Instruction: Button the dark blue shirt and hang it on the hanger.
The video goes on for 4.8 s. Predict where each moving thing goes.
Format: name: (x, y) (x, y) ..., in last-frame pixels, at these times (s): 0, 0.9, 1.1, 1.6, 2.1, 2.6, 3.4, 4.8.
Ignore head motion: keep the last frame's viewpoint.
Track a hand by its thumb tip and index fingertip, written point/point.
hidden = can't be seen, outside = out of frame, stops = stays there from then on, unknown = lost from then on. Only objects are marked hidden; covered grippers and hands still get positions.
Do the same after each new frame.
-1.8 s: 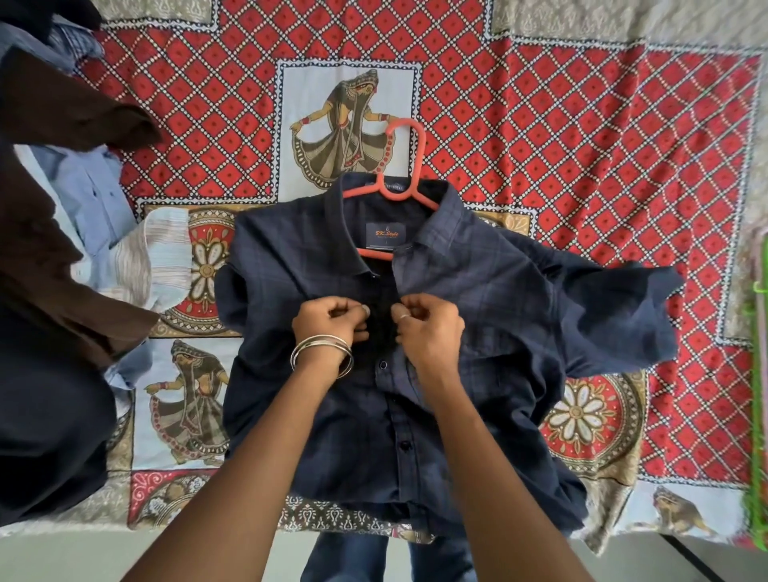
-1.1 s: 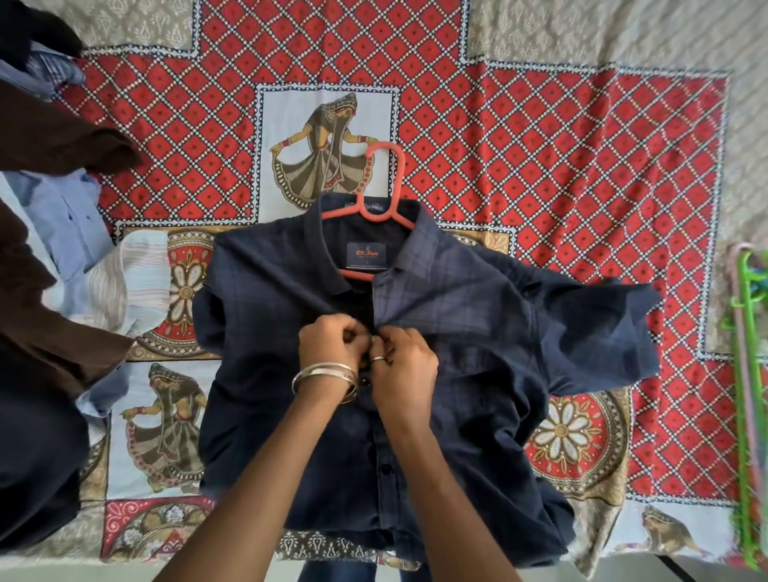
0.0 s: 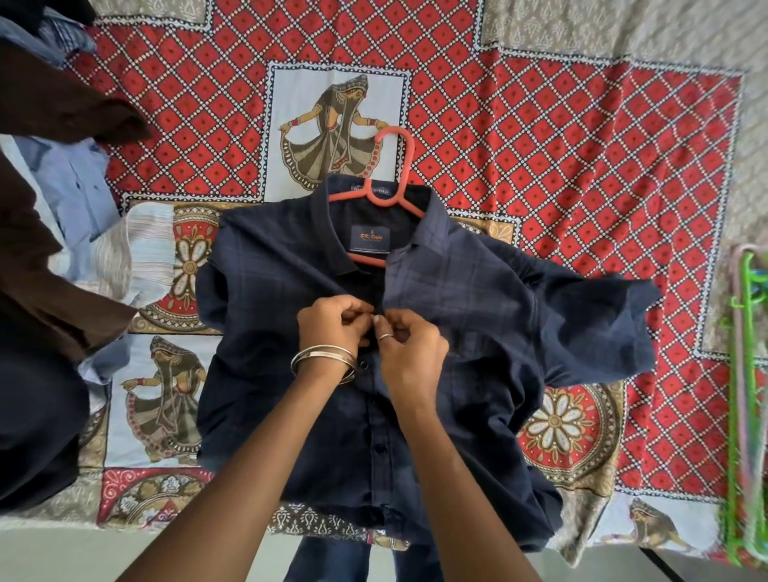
left hand: (366, 317)/(370, 311) (375, 308)/(372, 313) (372, 310)/(365, 311) (352, 312)/(359, 326) (359, 322)/(362, 317) (364, 318)/(361, 305) (367, 304)/(361, 300) (358, 306)/(350, 288)
right hand: (385, 315)/(384, 312) (380, 324)/(377, 323) (372, 331)/(371, 328) (371, 324)/(370, 325) (377, 324)/(379, 318) (377, 322)/(380, 316) (371, 318)/(373, 319) (366, 320)/(370, 316)

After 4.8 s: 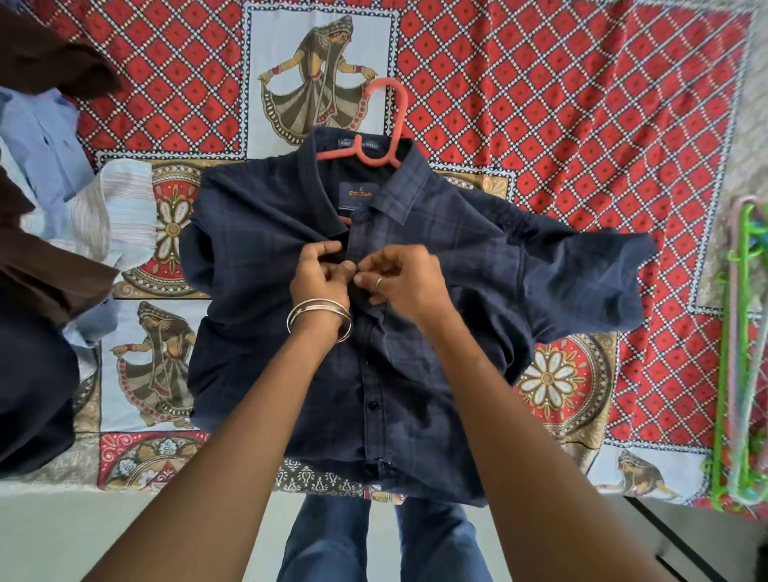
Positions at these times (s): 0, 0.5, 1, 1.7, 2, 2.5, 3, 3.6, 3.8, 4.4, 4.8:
left hand: (349, 262)/(340, 244) (364, 281)/(351, 241) (339, 218)/(339, 186) (365, 205)/(360, 203) (362, 196)/(365, 194) (365, 209)/(359, 198) (373, 196)/(353, 181) (384, 214)/(373, 200) (378, 209)/(372, 197) (374, 217)/(366, 209) (363, 205)/(365, 203)
right hand: (357, 275)/(361, 271) (377, 276)/(376, 279) (391, 221)/(387, 203) (380, 226)/(369, 221) (379, 201)/(379, 192) (382, 198)/(374, 195) (384, 208)/(385, 198) (389, 213)/(381, 211) (391, 211)/(382, 212) (378, 215)/(387, 217) (368, 222)/(374, 227)

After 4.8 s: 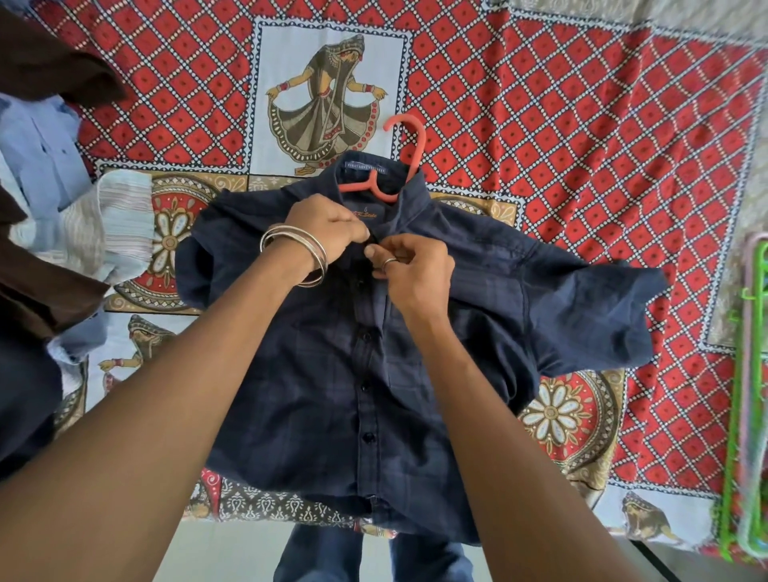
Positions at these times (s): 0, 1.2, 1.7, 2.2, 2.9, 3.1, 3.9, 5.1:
dark blue plaid shirt: (372, 352) (382, 335) (374, 343) (371, 348) hidden hidden hidden hidden
red plastic hanger: (388, 196) (437, 120) (373, 152) (434, 148) hidden hidden hidden hidden
left hand: (367, 229)/(368, 227) (113, 162)/(108, 157) (320, 161)/(326, 125) (339, 157)/(337, 98) unknown
right hand: (371, 247)/(377, 251) (456, 88)/(480, 70) (409, 134)/(418, 106) (472, 100)/(487, 61) unknown

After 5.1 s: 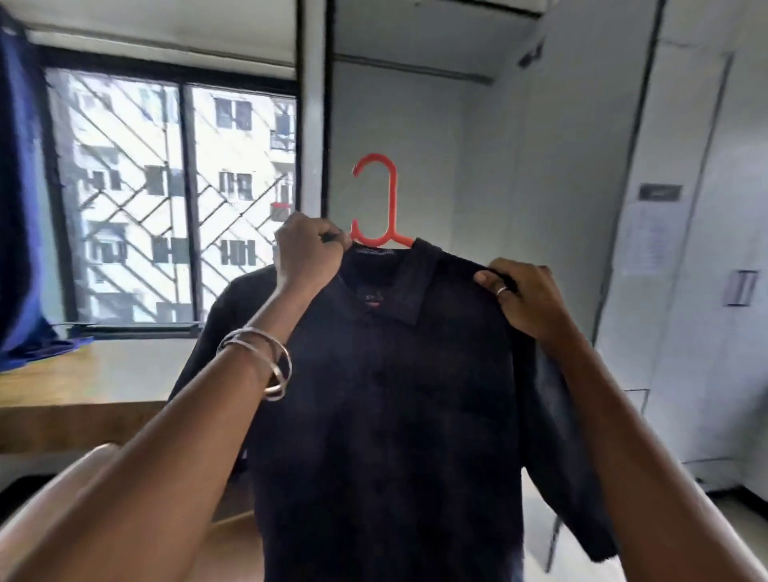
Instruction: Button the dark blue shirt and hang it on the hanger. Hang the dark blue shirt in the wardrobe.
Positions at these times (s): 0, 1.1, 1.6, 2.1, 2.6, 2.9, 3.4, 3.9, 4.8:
dark blue plaid shirt: (386, 420) (493, 226) (494, 179) (503, 160) (509, 171) (511, 171) (518, 170) (518, 170) hidden
red plastic hanger: (377, 240) (510, 149) (515, 118) (511, 102) (512, 106) (514, 110) (520, 116) hidden hidden
left hand: (342, 239)/(347, 239) (469, 180)/(468, 172) (480, 151)/(479, 141) (473, 146)/(472, 137) (479, 151)/(481, 138) (488, 157)/(491, 140) (480, 197)/(486, 180) (488, 256)/(485, 240) (247, 479)/(224, 453)
right hand: (479, 269)/(490, 289) (541, 147)/(551, 150) (542, 109)/(546, 106) (534, 97)/(533, 96) (527, 102)/(536, 95) (534, 123)/(543, 105) (530, 159)/(528, 155) (505, 237)/(500, 233) (286, 422)/(279, 402)

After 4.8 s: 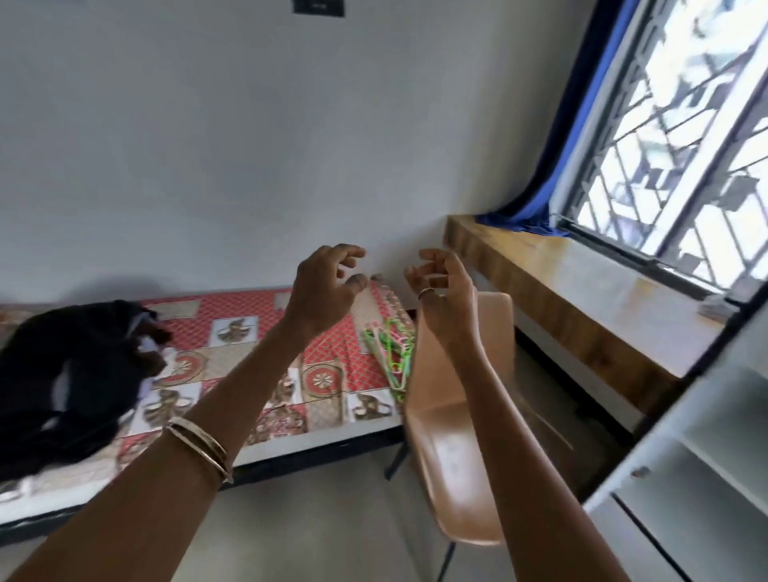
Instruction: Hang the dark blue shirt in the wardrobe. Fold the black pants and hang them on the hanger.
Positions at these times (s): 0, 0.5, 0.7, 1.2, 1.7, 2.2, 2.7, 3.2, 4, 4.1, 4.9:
black pants: (66, 378) (66, 378) (66, 378) (66, 378) (46, 382) (35, 363) (44, 400) (37, 409) (56, 336) (61, 313) (157, 180)
left hand: (365, 281)/(365, 257) (145, 312)/(147, 301) (108, 305)/(113, 300) (39, 320)/(33, 318) (9, 337)/(7, 340) (0, 307)/(10, 317) (9, 356)/(2, 366) outside outside (1, 229)/outside (61, 68)/(80, 90)
right hand: (410, 270)/(421, 257) (181, 290)/(198, 277) (144, 279)/(159, 272) (86, 303)/(91, 303) (62, 333)/(85, 331) (28, 314)/(25, 311) (89, 343)/(106, 351) (86, 327)/(87, 330) (103, 266)/(103, 267) (110, 243)/(112, 246) (199, 103)/(200, 110)

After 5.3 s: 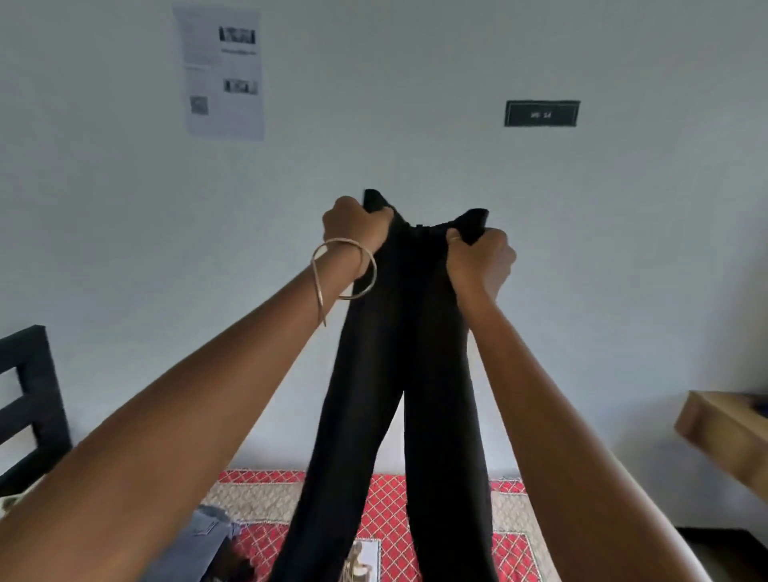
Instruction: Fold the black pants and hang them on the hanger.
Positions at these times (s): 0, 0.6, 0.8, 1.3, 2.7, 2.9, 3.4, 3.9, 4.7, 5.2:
black pants: (406, 378) (424, 375) (419, 372) (405, 394) (382, 395) (389, 406) (446, 444) (395, 544) outside outside
left hand: (385, 209)/(363, 220) (466, 199)/(459, 220) (464, 219)/(447, 187) (448, 220)/(445, 218) (426, 198)/(413, 192) (443, 221)/(420, 228) (364, 297)/(357, 296) (280, 506)/(283, 493) outside outside
right hand: (456, 230)/(463, 245) (458, 241)/(445, 233) (473, 237)/(451, 221) (474, 312)/(467, 311) (441, 399)/(436, 412) (441, 429)/(435, 429) (532, 435)/(539, 417) outside outside outside

